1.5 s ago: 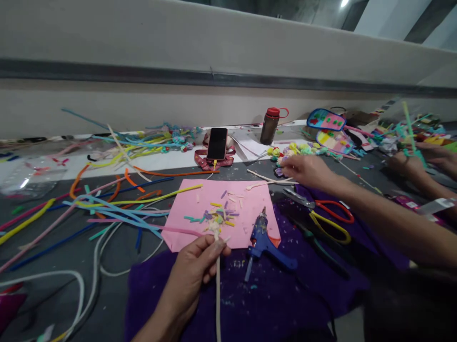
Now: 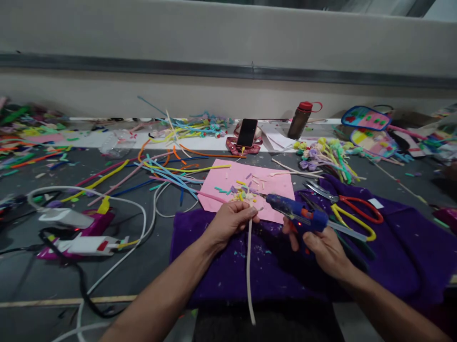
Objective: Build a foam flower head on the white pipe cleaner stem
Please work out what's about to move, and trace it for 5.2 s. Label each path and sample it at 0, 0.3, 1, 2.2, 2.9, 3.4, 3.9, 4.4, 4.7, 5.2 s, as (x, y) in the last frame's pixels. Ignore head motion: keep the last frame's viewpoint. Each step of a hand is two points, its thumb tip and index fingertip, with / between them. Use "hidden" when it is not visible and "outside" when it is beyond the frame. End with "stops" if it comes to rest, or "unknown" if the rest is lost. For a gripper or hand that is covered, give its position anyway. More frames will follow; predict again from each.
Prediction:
white pipe cleaner stem: (249, 261) (250, 264) (247, 253) (246, 262) (245, 263) (244, 263) (244, 262) (240, 251) (235, 260) (231, 274)
blue hot glue gun: (298, 215) (298, 220) (304, 191) (293, 208) (291, 209) (292, 207) (287, 212) (293, 211) (278, 221) (278, 231)
left hand: (259, 209)/(258, 221) (263, 212)/(260, 223) (253, 206)/(252, 215) (261, 210)/(255, 220) (259, 211)/(254, 219) (258, 210)/(254, 219) (256, 209)/(252, 219) (247, 201)/(243, 210) (248, 204)/(246, 215) (255, 215)/(252, 224)
right hand: (300, 235)/(288, 237) (301, 237)/(292, 247) (307, 199)/(288, 203) (298, 221)/(289, 234) (296, 221)/(295, 243) (297, 221)/(299, 245) (293, 224)/(292, 241) (293, 225)/(292, 231) (289, 237)/(288, 219) (265, 217)/(260, 217)

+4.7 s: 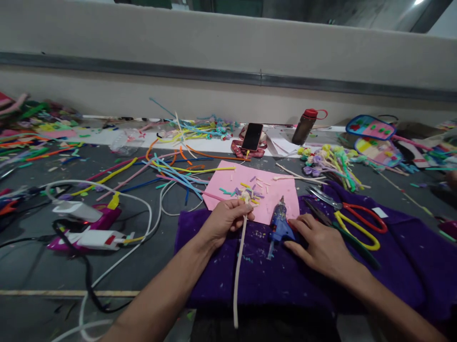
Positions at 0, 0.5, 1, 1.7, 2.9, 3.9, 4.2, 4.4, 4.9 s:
white pipe cleaner stem: (239, 260) (234, 274) (215, 256) stops
left hand: (253, 205)/(250, 216) (260, 216)/(256, 226) (263, 218)/(265, 226) (265, 222)/(266, 230) (264, 224)/(266, 233) (267, 227)/(268, 236) (266, 226)/(268, 236) (265, 221)/(267, 230) (266, 222)/(268, 232)
right hand: (292, 241)/(291, 222) (269, 219)/(264, 219) (281, 202)/(278, 202) (277, 213)/(273, 215) (278, 212)/(269, 208) (271, 221)/(273, 226) (272, 221)/(271, 227) (276, 213)/(266, 212) (279, 210)/(274, 210)

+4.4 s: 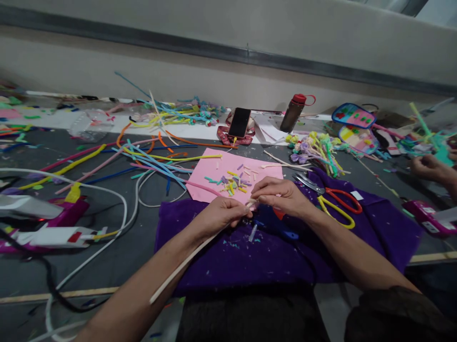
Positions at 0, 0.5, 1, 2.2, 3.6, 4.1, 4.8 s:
white pipe cleaner stem: (199, 248) (200, 250) (201, 245) (206, 221) (244, 233) stops
left hand: (251, 209)/(253, 218) (252, 210)/(253, 219) (242, 195)/(247, 205) (206, 181)/(220, 179) (218, 183)/(220, 174) (223, 183)/(225, 189) (224, 185)/(224, 192)
right hand: (261, 201)/(252, 200) (264, 197)/(260, 197) (272, 184)/(276, 186) (233, 199)/(234, 203) (231, 196)/(237, 197) (229, 200)/(233, 201) (229, 203)/(232, 204)

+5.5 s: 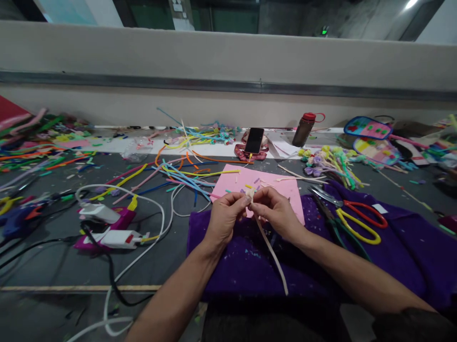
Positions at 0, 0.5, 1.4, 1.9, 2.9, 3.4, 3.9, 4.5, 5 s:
white pipe cleaner stem: (268, 242) (273, 241) (280, 242) (275, 240) (271, 243) (242, 234) (217, 211) (237, 219) (212, 256)
short orange pipe cleaner: (190, 161) (190, 161) (190, 161) (190, 161) (190, 161) (190, 161) (184, 156) (199, 122) (235, 163)
left hand: (250, 197)/(249, 203) (252, 198)/(252, 204) (252, 200)/(252, 207) (245, 192)/(249, 202) (250, 198)/(249, 204) (222, 192)/(224, 200) (205, 186)/(209, 193) (216, 185)/(218, 193) (183, 198)/(181, 206)
right hand: (252, 207)/(255, 202) (256, 205)/(255, 205) (257, 206)/(253, 207) (257, 203)/(256, 204) (253, 207)/(249, 213) (207, 161)/(215, 166) (186, 161)/(188, 158) (200, 131)/(200, 133) (247, 165)/(246, 166)

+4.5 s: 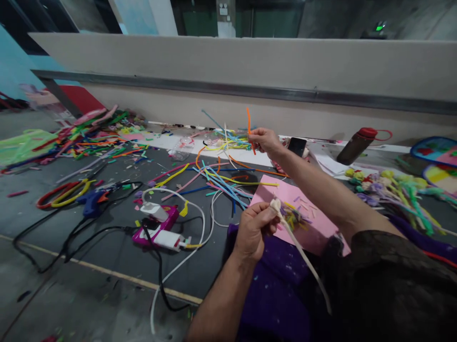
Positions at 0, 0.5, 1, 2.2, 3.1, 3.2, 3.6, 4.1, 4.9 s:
white pipe cleaner stem: (303, 255) (300, 313) (323, 309) (323, 304) (310, 299) (310, 297) (306, 286) (321, 286) (318, 290)
short orange pipe cleaner: (250, 129) (278, 175) (309, 186) stops
left hand: (277, 207)/(276, 215) (264, 229)/(254, 234) (320, 226)/(311, 231) (353, 258)/(338, 256) (344, 253)/(335, 249) (346, 252)/(335, 251) (335, 239)/(324, 244) (342, 242)/(335, 251) (344, 247)/(331, 253)
right hand: (249, 138)/(249, 140) (293, 180)/(290, 180) (327, 184)/(322, 186) (344, 244)/(347, 249) (339, 243)/(346, 250) (340, 243)/(345, 250) (352, 228)/(340, 232) (356, 248)/(341, 236) (352, 251)/(337, 242)

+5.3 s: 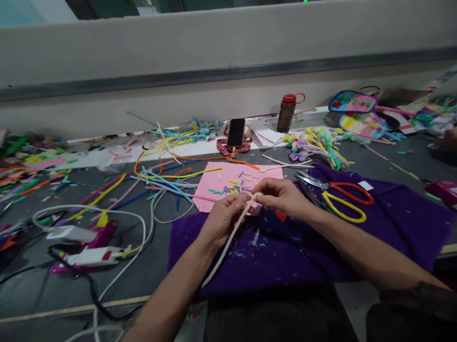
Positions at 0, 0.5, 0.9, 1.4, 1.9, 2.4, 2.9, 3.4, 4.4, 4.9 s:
white pipe cleaner stem: (230, 240) (219, 249) (221, 249) (225, 248) (217, 236) (220, 250) (224, 258) (228, 256) (228, 257) (243, 250)
left hand: (250, 200)/(254, 200) (249, 203)/(249, 209) (249, 202)/(250, 208) (250, 203)/(251, 210) (230, 194)/(231, 196) (234, 196)/(235, 201) (242, 201)/(243, 207) (244, 202)/(245, 210) (246, 203)/(248, 213) (251, 202)/(253, 211)
right hand: (256, 200)/(252, 198) (260, 185)/(254, 189) (254, 199)/(254, 200) (251, 206)/(251, 204) (263, 186)/(260, 188) (253, 212)/(244, 209) (260, 194)/(253, 189) (260, 192)/(255, 185) (255, 201)/(252, 202) (254, 201)/(253, 201)

